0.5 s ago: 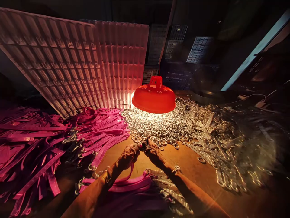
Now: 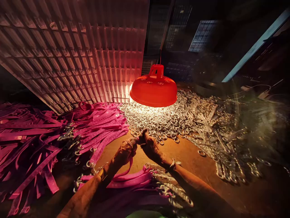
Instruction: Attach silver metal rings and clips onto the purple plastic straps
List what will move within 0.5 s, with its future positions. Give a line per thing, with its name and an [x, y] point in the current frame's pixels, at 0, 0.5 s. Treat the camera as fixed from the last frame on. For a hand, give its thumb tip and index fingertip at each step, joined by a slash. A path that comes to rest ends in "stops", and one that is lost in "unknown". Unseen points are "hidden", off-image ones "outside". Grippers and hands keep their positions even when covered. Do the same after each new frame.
right hand: [140, 137]/[138, 137] [140, 140]/[142, 145]

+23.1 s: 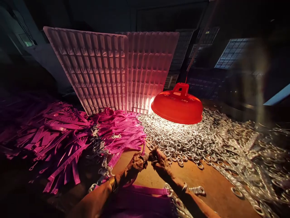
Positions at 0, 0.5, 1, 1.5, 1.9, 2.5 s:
purple plastic strap: hidden hidden [140, 170] [139, 180] [134, 182] [120, 205]
silver metal ring clip: hidden [160, 138] [155, 147] [154, 153] [158, 170] [167, 213]
right hand: [152, 159]/[151, 158] [161, 136]/[160, 137] [155, 145]/[153, 149] [155, 151]/[156, 155] [155, 176]/[155, 169] outside

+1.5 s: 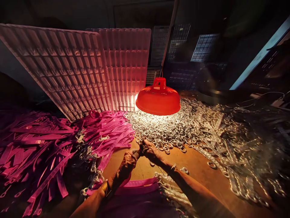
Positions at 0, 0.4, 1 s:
purple plastic strap: [128, 176] [123, 179] [110, 205]
silver metal ring clip: [142, 147] [144, 162] [155, 198]
left hand: [144, 152]/[138, 158] [144, 157]/[140, 164] [155, 202]/[153, 217]
right hand: [142, 145]/[144, 149] [142, 169]/[142, 162] [153, 211]/[152, 207]

